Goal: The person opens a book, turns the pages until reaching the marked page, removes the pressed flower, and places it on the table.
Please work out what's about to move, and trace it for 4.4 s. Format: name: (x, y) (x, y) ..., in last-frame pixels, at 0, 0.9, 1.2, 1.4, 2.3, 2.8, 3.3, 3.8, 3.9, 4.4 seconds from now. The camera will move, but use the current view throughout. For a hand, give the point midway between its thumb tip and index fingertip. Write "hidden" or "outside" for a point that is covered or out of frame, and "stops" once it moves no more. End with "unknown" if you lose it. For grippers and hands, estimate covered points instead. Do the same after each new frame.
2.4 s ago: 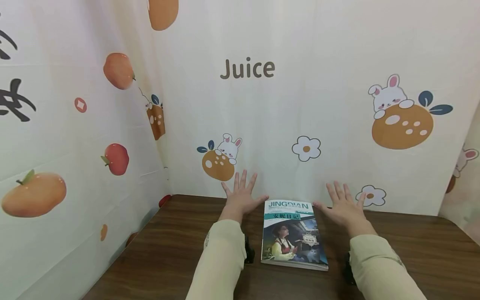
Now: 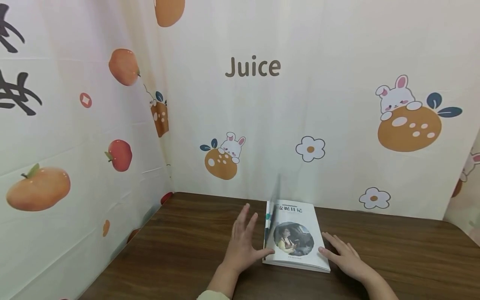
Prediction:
paperback book with teal and white cover: (291, 233) (272, 229) (269, 233) stops
left hand: (267, 236) (280, 246) (290, 252) (291, 253) (284, 246) (268, 228) (263, 227) (285, 250) (289, 254) (294, 262)

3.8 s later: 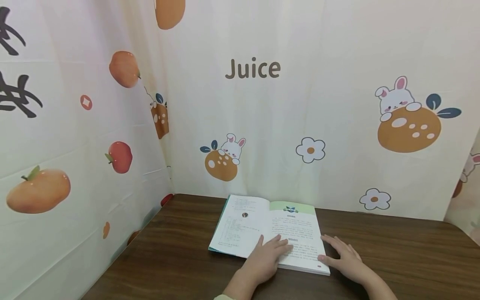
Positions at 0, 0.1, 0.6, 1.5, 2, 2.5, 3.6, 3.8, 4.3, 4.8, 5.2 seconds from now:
left hand: (286, 251) (290, 255) (295, 264) (292, 257) (281, 237) (267, 230) (290, 255) (293, 259) (294, 261) (290, 258) (287, 244)

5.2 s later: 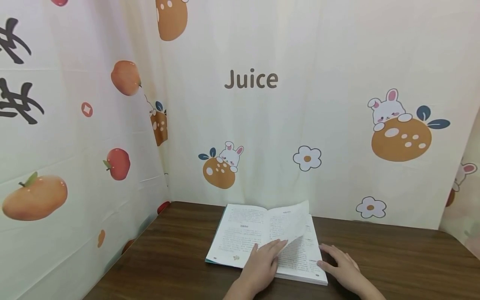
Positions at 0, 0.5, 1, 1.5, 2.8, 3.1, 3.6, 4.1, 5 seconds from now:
left hand: (284, 251) (269, 236) (245, 230) (219, 232) (289, 266) (294, 273) (294, 274) (289, 266) (260, 233)

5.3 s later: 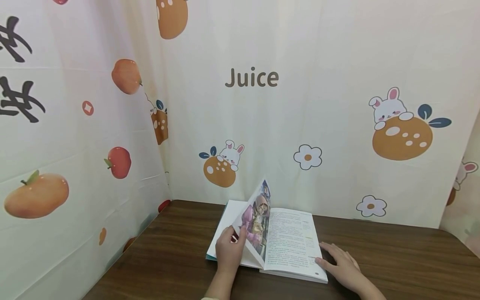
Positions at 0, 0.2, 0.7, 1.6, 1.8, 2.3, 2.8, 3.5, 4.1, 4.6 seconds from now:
left hand: (242, 235) (233, 234) (216, 244) (244, 250) (276, 257) (296, 273) (295, 274) (293, 269) (279, 241) (253, 230)

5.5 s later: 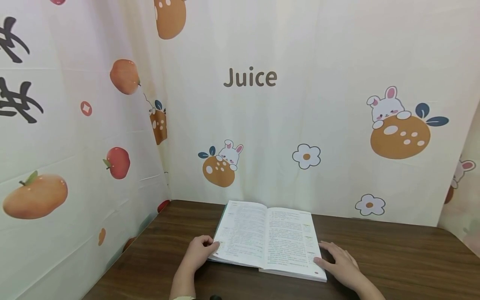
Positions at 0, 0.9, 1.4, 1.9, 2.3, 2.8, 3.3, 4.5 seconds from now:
left hand: (217, 248) (274, 259) (295, 272) (294, 270) (288, 261) (272, 238) (235, 233) (225, 253)

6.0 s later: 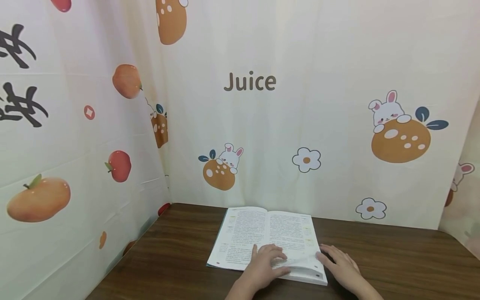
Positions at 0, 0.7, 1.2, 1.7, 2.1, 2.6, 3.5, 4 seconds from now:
left hand: (291, 268) (255, 234) (225, 234) (227, 249) (282, 262) (294, 275) (288, 266) (249, 233)

